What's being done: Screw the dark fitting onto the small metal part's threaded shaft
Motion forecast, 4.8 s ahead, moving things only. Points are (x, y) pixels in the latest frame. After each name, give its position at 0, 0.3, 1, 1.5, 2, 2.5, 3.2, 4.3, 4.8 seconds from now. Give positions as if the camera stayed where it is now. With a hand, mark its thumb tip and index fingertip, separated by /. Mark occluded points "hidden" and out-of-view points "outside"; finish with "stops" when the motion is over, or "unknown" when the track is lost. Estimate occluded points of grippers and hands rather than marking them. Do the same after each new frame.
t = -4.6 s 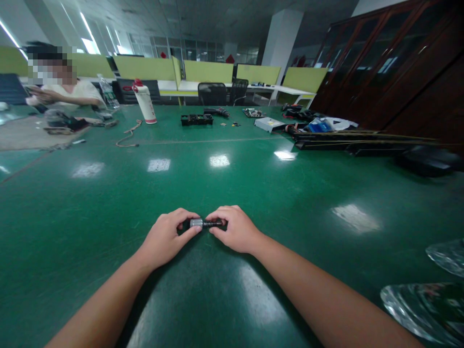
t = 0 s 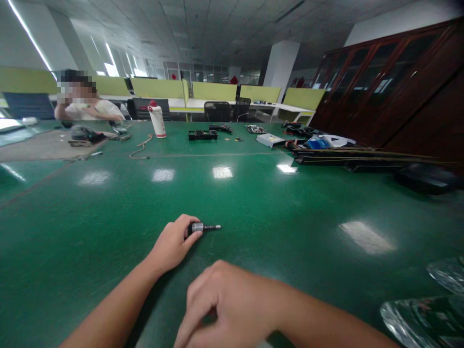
small dark fitting: hidden hidden (219, 228) (228, 224) (227, 224) (224, 226) (219, 233) stops

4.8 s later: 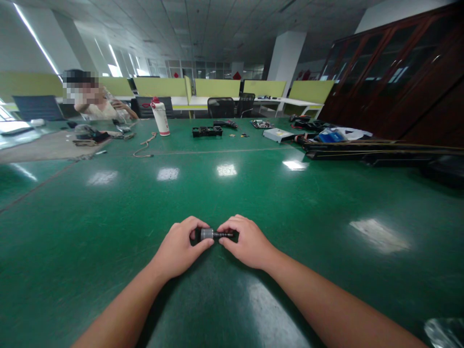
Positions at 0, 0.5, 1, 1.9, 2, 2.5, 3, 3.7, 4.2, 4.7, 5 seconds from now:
small dark fitting: (228, 235) (229, 233) (237, 219) (229, 234) (229, 234) (229, 234) (228, 233) (230, 232) (236, 222) (235, 224) (231, 232)
right hand: (222, 240)/(218, 236) (223, 237)/(220, 234) (232, 222)/(229, 221) (225, 239)/(215, 225) (224, 239)/(215, 228) (222, 237)/(217, 233) (221, 242)/(216, 234) (225, 236)/(222, 233) (232, 225)/(228, 222) (230, 227)/(225, 223) (225, 234)/(217, 221)

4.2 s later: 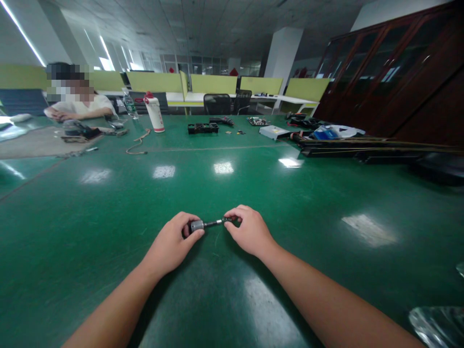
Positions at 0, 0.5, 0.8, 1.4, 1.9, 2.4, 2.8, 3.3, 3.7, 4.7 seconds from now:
small dark fitting: (231, 219) (230, 221) (225, 229) (224, 232) (221, 231) (222, 232) (223, 232) (226, 228) (231, 220) (226, 229)
left hand: (203, 229)/(201, 224) (202, 230)/(201, 225) (204, 236)/(205, 227) (206, 235)/(206, 228) (205, 242)/(201, 233) (206, 241)/(202, 233) (206, 239)/(204, 232) (204, 235)/(203, 229) (201, 229)/(201, 223) (205, 229)/(207, 225)
right hand: (227, 222)/(223, 219) (225, 224)/(220, 220) (220, 232)/(211, 219) (218, 237)/(210, 226) (217, 237)/(210, 231) (215, 240)/(210, 233) (217, 237)/(213, 233) (222, 231)/(217, 229) (228, 224)/(223, 222) (220, 231)/(212, 221)

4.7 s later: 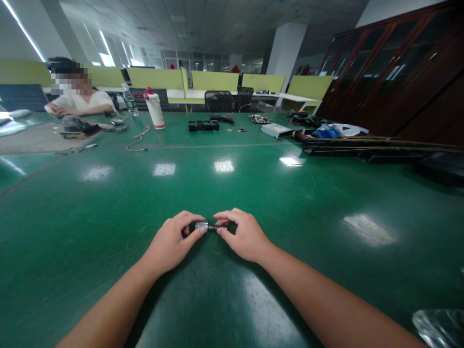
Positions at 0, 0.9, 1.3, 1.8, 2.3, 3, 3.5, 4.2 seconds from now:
small dark fitting: (226, 227) (224, 229) (224, 228) (226, 226) (231, 219) (230, 220) (225, 229) (222, 231)
left hand: (205, 227)/(207, 223) (205, 235)/(207, 226) (205, 234)/(206, 226) (204, 229)/(205, 224) (200, 226)/(202, 222) (200, 226)/(203, 221) (207, 234)/(206, 227) (205, 237)/(207, 231)
right hand: (220, 229)/(212, 219) (217, 234)/(212, 229) (218, 233)/(215, 229) (220, 230)/(217, 227) (227, 222)/(224, 219) (225, 224)/(219, 219) (219, 233)/(211, 222) (216, 237)/(209, 231)

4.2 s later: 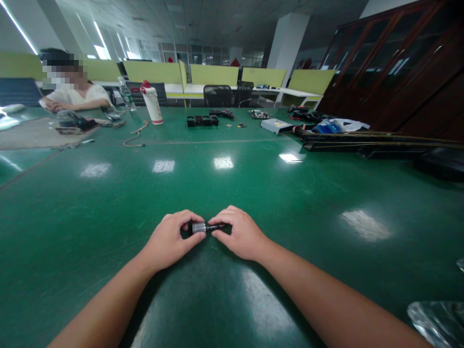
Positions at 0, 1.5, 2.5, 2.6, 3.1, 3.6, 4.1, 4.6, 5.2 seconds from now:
right hand: (214, 233)/(208, 227) (219, 228)/(213, 224) (217, 229)/(209, 216) (218, 229)/(209, 216) (218, 229)/(209, 217) (217, 232)/(208, 219) (214, 234)/(209, 228) stops

